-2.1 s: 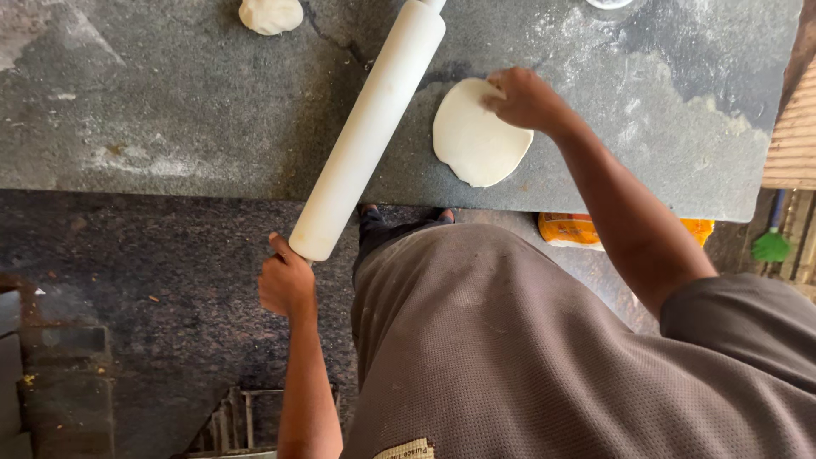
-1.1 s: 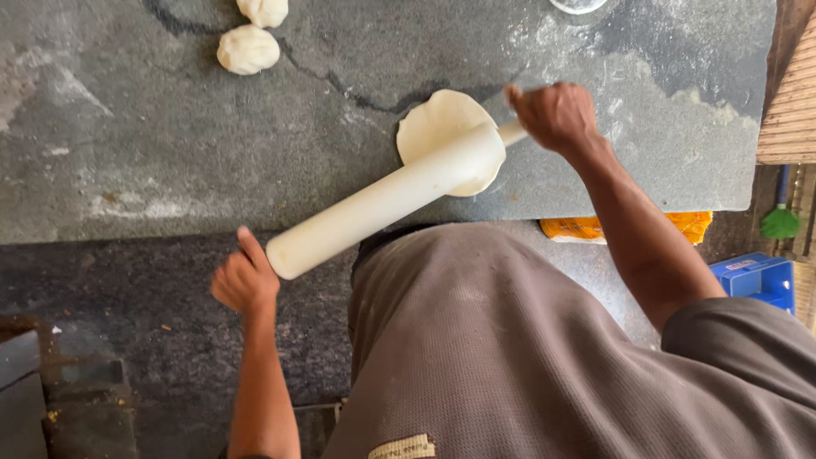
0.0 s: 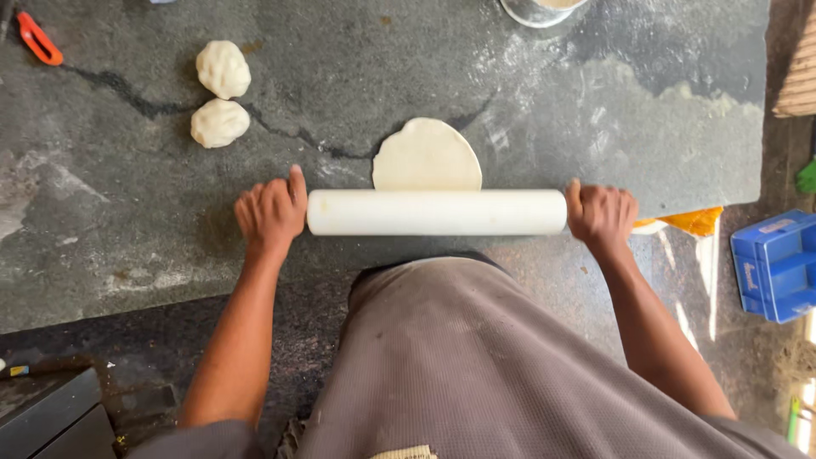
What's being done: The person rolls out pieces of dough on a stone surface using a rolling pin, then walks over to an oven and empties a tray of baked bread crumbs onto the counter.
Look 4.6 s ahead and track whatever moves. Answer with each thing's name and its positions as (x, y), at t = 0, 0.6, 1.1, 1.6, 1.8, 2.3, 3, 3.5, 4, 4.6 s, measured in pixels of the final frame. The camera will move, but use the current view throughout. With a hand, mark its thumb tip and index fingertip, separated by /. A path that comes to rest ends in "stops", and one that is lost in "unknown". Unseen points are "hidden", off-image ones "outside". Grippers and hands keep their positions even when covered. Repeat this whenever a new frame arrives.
white rolling pin: (436, 212) (434, 171) (373, 204) (311, 173) (305, 177) (341, 192) (440, 195) (437, 131) (442, 176) (445, 181)
flat dough round: (427, 168) (427, 168) (427, 168) (427, 163) (403, 164) (420, 157) stops
left hand: (295, 161)/(283, 196) (287, 152)/(286, 187) (254, 272)/(277, 300) (227, 288)/(259, 310) (224, 292)/(258, 313) (230, 291)/(259, 311) (278, 168)/(286, 207) (289, 71)/(279, 106) (295, 100)/(288, 135) (301, 108)/(295, 141)
right hand: (575, 174)/(579, 193) (574, 126)/(580, 154) (467, 75)/(481, 90) (418, 129)/(423, 112) (421, 150)/(413, 138) (450, 121)/(457, 101) (584, 143)/(595, 174) (585, 120)/(592, 144) (589, 171)/(591, 197) (585, 178)/(587, 203)

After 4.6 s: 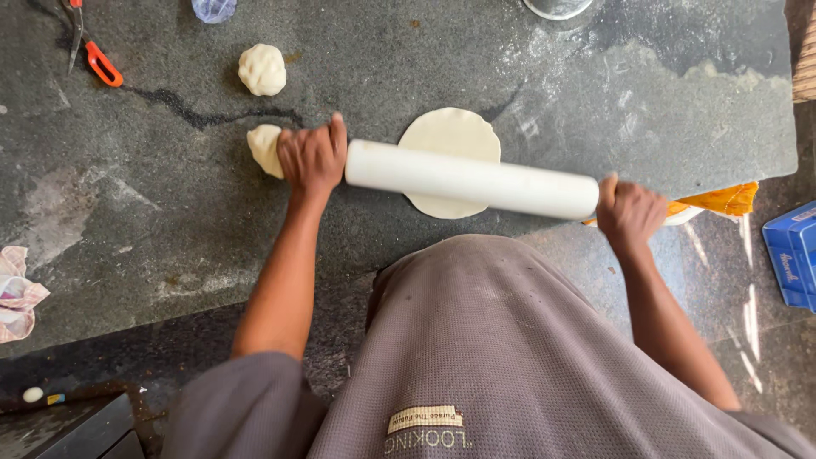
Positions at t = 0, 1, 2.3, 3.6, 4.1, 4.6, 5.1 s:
white rolling pin: (472, 180) (480, 187) (342, 182) stops
flat dough round: (450, 161) (450, 161) (433, 157) (430, 158) (433, 159) (448, 66) outside
left hand: (338, 114)/(330, 147) (349, 148)/(333, 181) (254, 282)/(283, 311) (251, 282)/(282, 308) (251, 281)/(280, 306) (259, 282)/(283, 313) (252, 272)/(277, 301)
right hand: (611, 173)/(615, 198) (621, 162)/(627, 186) (395, 195)/(383, 155) (441, 140)/(456, 106) (455, 134)/(462, 130) (455, 33)/(445, 38) outside

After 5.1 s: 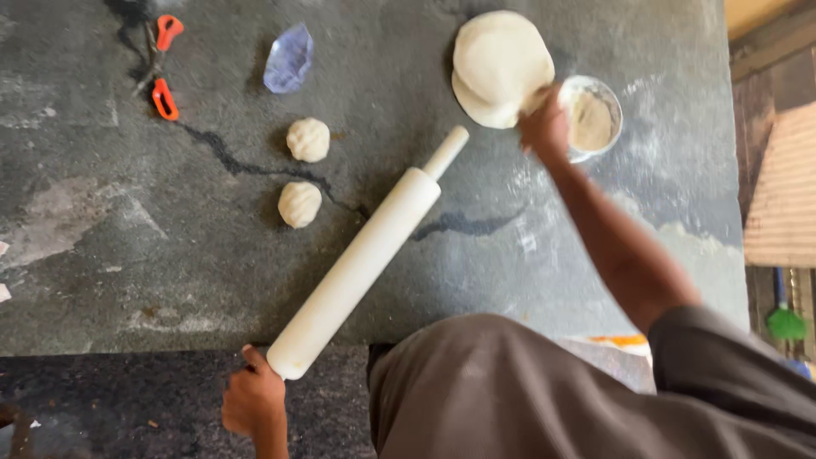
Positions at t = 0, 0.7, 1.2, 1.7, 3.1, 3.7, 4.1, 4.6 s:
white rolling pin: (354, 273) (359, 276) (365, 231) (381, 225) (390, 229) (400, 226) (409, 240) (458, 252)
piece of dough: (300, 204) (311, 234) (583, 107) (567, 104) (565, 129) (459, 263) stops
left hand: (246, 345)/(260, 381) (235, 347)/(253, 384) (255, 294)/(264, 330) (269, 276)/(272, 307) (273, 285)/(282, 315) (283, 282)/(293, 311) (280, 274)/(287, 301) (315, 248)/(308, 287)
right hand: (520, 110)/(535, 90) (315, 244)/(302, 206) (586, 106)/(602, 87) (570, 125)/(577, 105) (563, 142)/(564, 110) (483, 212)/(494, 181) (505, 168)/(506, 163) (572, 196)/(594, 213)

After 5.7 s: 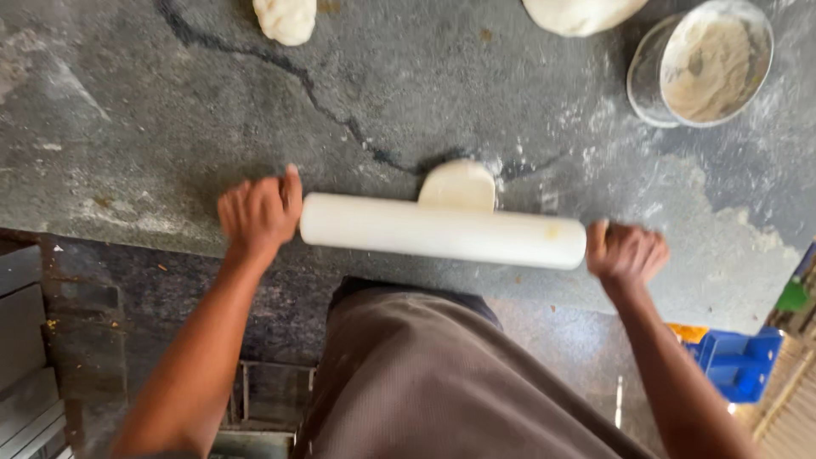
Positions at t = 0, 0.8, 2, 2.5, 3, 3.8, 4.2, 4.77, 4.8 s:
white rolling pin: (442, 231) (399, 247) (320, 177) (353, 195) (465, 224) (450, 199) (438, 236) (459, 168) (459, 182)
piece of dough: (458, 194) (458, 194) (427, 217) (446, 204) stops
left hand: (292, 166)/(277, 200) (254, 246)/(263, 275) (215, 271)/(237, 292) (216, 257)/(236, 283) (299, 207)/(303, 237) (297, 151)/(287, 189) (297, 177)/(283, 214) (297, 129)/(284, 169) (302, 147)/(289, 185)
right hand: (605, 217)/(607, 240) (643, 146)/(609, 157) (458, 213)/(456, 192) (472, 119)/(494, 110) (619, 150)/(637, 188) (605, 151)/(616, 180) (591, 190)/(599, 216) (626, 147)/(628, 180) (624, 159)/(626, 191)

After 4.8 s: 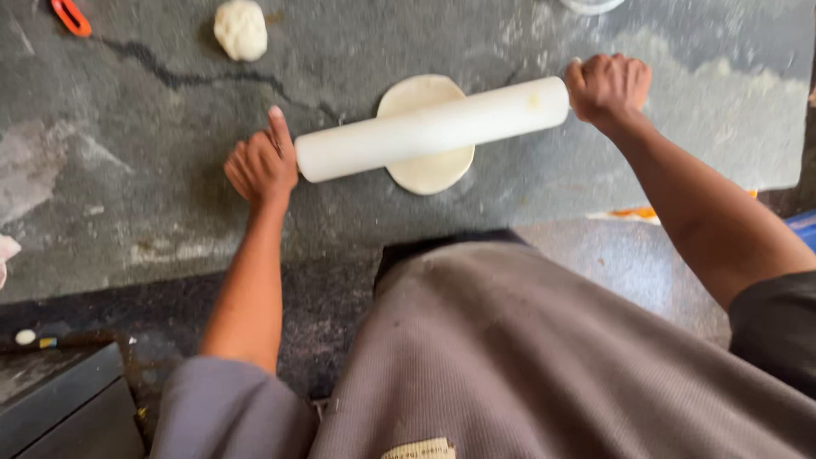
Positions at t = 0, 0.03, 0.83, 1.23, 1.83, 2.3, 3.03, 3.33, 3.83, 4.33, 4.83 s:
white rolling pin: (432, 129) (435, 141) (359, 159) (350, 156) (344, 157) (380, 174) (443, 180) (419, 141) (433, 188) (428, 146) (384, 195)
piece of dough: (426, 134) (426, 134) (426, 134) (419, 157) (419, 167) (434, 147) stops
left hand: (281, 123)/(279, 167) (287, 137)/(286, 180) (239, 248)/(274, 277) (235, 246)/(264, 273) (244, 256)/(281, 285) (262, 256)/(282, 286) (287, 166)/(290, 206) (266, 117)/(267, 153) (278, 169)/(281, 200) (272, 131)/(275, 170) (261, 248)/(286, 281)
right hand: (578, 73)/(593, 103) (580, 84)/(594, 114) (460, 86)/(468, 65) (444, 132)/(439, 133) (440, 144)/(441, 134) (497, 144)/(511, 124) (576, 111)/(597, 141) (561, 84)/(578, 104) (573, 132)/(588, 160) (566, 93)/(578, 117) (552, 29)/(529, 34)

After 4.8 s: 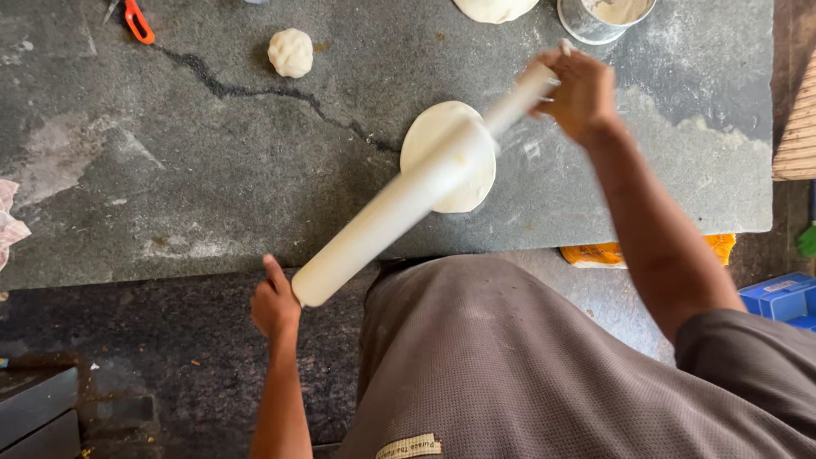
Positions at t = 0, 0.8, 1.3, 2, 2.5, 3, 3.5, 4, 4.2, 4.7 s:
white rolling pin: (393, 212) (357, 200) (418, 241) (446, 157) (444, 128) (461, 222) (361, 188) (322, 183) (333, 188) (367, 231)
piece of dough: (447, 157) (447, 157) (447, 157) (447, 157) (447, 157) (447, 157) (447, 157) (411, 160) (436, 170) (434, 169)
left hand: (270, 259)/(291, 294) (255, 290)/(285, 315) (283, 247)/(290, 267) (313, 123)/(304, 165) (301, 93)/(295, 136) (330, 194)/(322, 233) (251, 271)/(284, 298) (236, 274)/(269, 300) (241, 274)/(270, 300) (236, 255)/(251, 282)
right hand: (552, 66)/(531, 70) (499, 173)/(506, 152) (544, 152)/(559, 182) (576, 114)/(586, 141) (574, 84)/(585, 108) (570, 159)/(587, 184) (457, 83)/(464, 68) (438, 148)/(426, 138) (477, 184)/(493, 158) (469, 132)/(482, 146)

